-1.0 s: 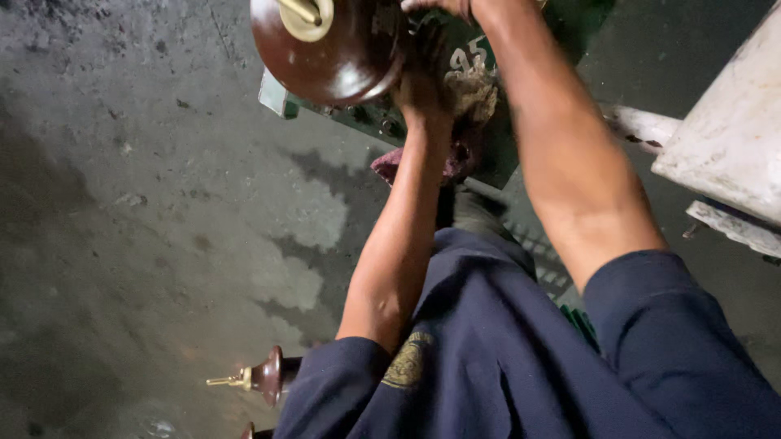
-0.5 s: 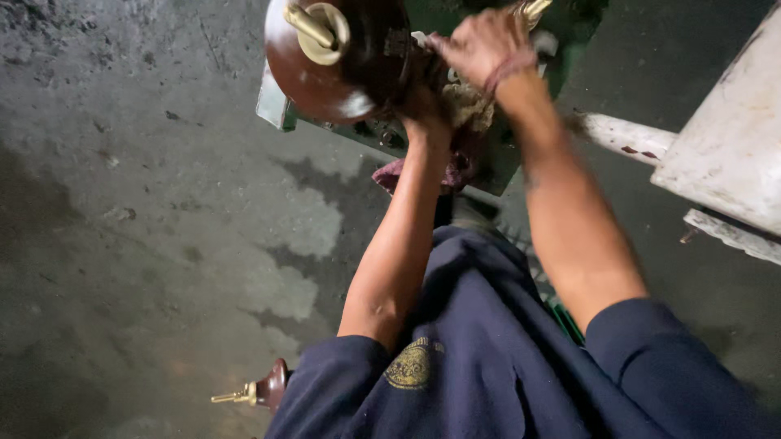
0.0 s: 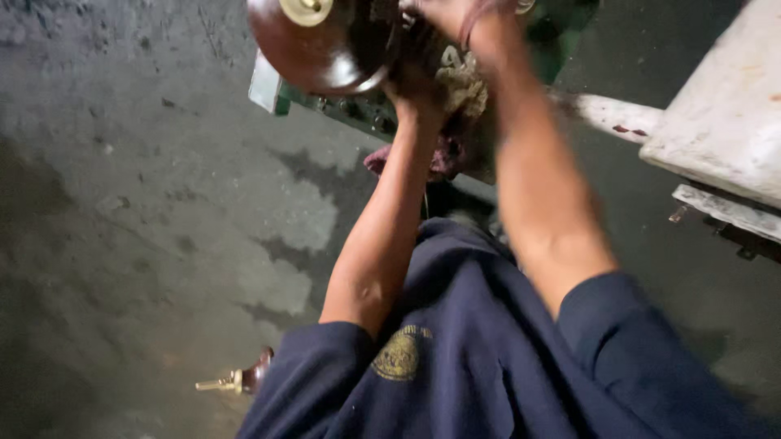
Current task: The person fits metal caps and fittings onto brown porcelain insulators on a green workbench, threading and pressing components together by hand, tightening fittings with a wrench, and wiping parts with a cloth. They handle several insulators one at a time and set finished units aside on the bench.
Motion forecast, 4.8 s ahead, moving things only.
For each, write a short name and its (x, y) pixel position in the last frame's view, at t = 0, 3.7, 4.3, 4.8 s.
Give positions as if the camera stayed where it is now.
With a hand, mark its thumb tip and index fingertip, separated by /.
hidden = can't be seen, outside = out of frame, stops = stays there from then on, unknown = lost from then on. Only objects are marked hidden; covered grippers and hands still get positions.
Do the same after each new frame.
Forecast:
left hand: (383, 30)/outside (374, 98)/(366, 88) (368, 84)/(364, 95) (375, 77)/(363, 78)

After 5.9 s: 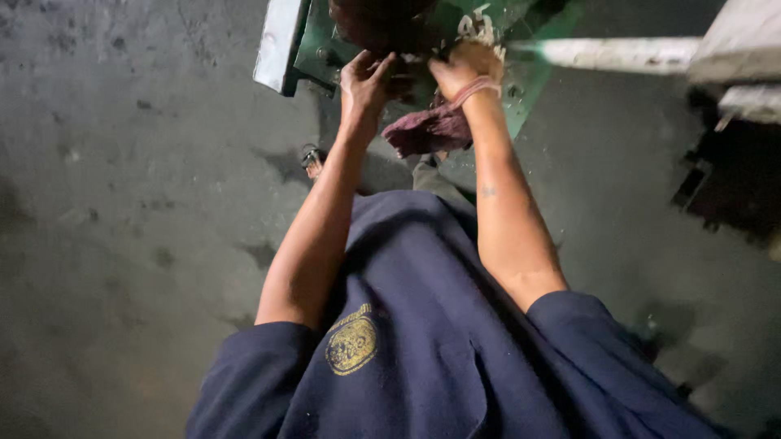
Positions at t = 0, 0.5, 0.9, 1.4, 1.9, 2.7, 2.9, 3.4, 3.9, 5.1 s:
silver open-ended wrench: hidden (516, 109) (470, 117) (420, 125) (397, 130) (366, 191) (321, 181) (341, 82) (344, 92) (336, 118)
left hand: (400, 34)/(402, 28) (211, 126)/(219, 127) (338, 55)/(344, 32) (383, 51)/(387, 56) (385, 70)/(383, 73) (383, 82)/(382, 80) (380, 81)/(375, 82) (395, 16)/(415, 21) (394, 28)/(410, 28) (389, 33)/(404, 42)
right hand: (403, 36)/(440, 42) (443, 48)/(473, 68) (451, 73)/(463, 110) (422, 103)/(428, 145) (392, 105)/(398, 143) (379, 83)/(369, 134) (377, 97)/(369, 133) (359, 39)/(328, 59) (372, 56)/(358, 56) (350, 82)/(337, 106)

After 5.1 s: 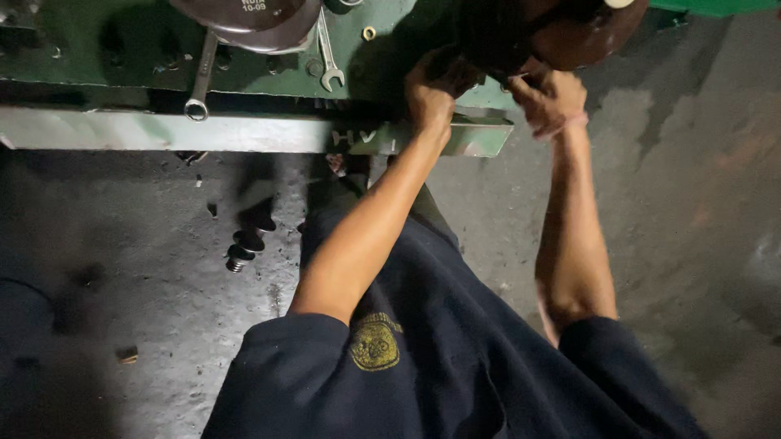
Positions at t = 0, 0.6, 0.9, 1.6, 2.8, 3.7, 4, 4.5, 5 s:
silver open-ended wrench: (527, 78) (520, 76) (517, 102) (416, 34) stops
maroon cloth rag: (745, 93) (745, 93) (745, 93) (745, 93) outside outside stops
left hand: (472, 32)/(465, 14) (470, 37)/(461, 17) (443, 77)/(427, 54) (363, 102)/(365, 96) outside outside outside outside outside
right hand: (501, 69)/(511, 82) (493, 66)/(511, 79) (494, 109)/(511, 128) (530, 3)/outside outside outside outside outside outside

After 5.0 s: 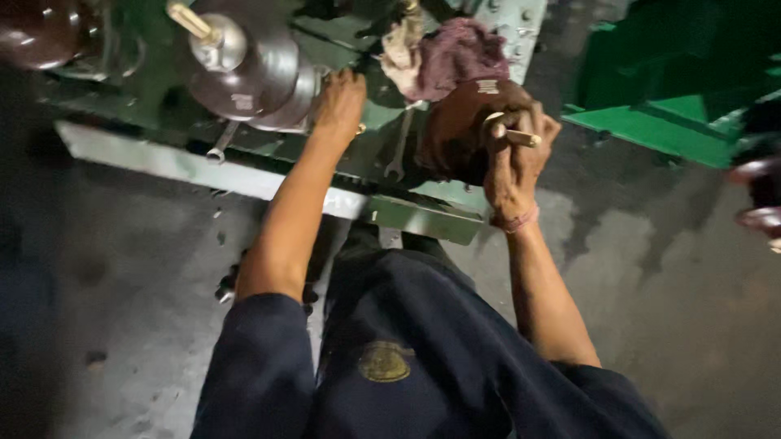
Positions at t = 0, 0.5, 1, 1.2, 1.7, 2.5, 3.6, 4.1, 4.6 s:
dark rubber sealing ring: (436, 118) (515, 144) hidden hidden hidden hidden (497, 127) stops
brown cork washer: hidden (346, 92) (346, 92) (346, 92) (346, 92) (346, 92) (472, 197) (454, 130) (480, 96)
left hand: (354, 92)/(357, 77) (500, 162)/(508, 114) (488, 137)/(498, 107) (491, 134)/(497, 114) (490, 132)/(491, 102) (529, 136)/(535, 97) (442, 186)/(443, 179) (442, 132)/(442, 112) (498, 98)/(495, 75)
right hand: (495, 129)/(496, 125) (466, 141)/(477, 105) (445, 135)/(455, 103) (462, 140)/(480, 92) (492, 125)/(490, 112) (527, 93)/(541, 107) (509, 199)/(521, 185) (445, 146)/(467, 105) (437, 130)/(454, 100)

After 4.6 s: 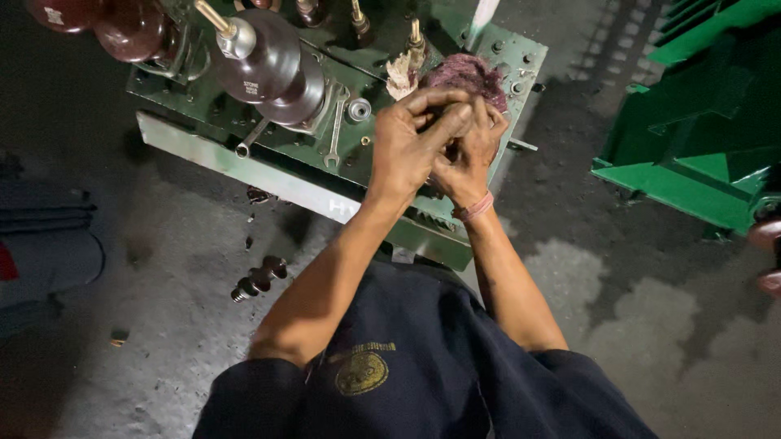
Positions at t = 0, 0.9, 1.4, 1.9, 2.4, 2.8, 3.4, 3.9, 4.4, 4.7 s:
silver metal cap: (359, 111) (359, 111) (359, 111) (359, 111) (359, 111) (398, 115) (490, 124) (478, 128) (513, 140) (488, 137)
left hand: (466, 113)/(466, 94) (469, 131)/(473, 107) (482, 141)/(484, 108) (511, 142)/(499, 100) (456, 152)/(458, 117) (386, 119)/(384, 112) (465, 113)/(479, 103) (370, 116)/(368, 111) (389, 135)/(390, 132) (408, 127)/(405, 117)
right hand: (425, 145)/(442, 120) (466, 148)/(494, 114) (440, 187)/(467, 109) (475, 90)/(503, 121) (472, 107)/(513, 133) (584, 143)/(616, 150) (480, 149)/(522, 107) (464, 148)/(496, 105) (555, 172)/(580, 173) (476, 148)/(503, 119)

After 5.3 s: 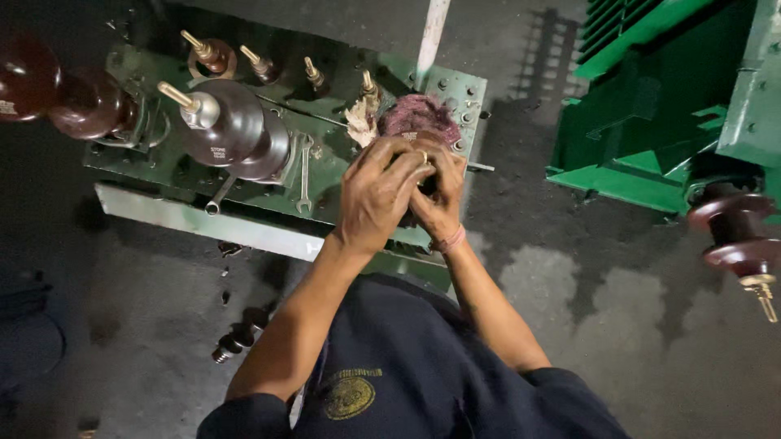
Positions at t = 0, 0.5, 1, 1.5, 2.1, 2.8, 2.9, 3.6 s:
left hand: (421, 173)/(423, 158) (412, 172)/(420, 152) (420, 170)/(423, 148) (421, 171)/(430, 149) (420, 170)/(429, 134) (435, 177)/(446, 168) (438, 179)/(447, 173) (436, 183)/(448, 166)

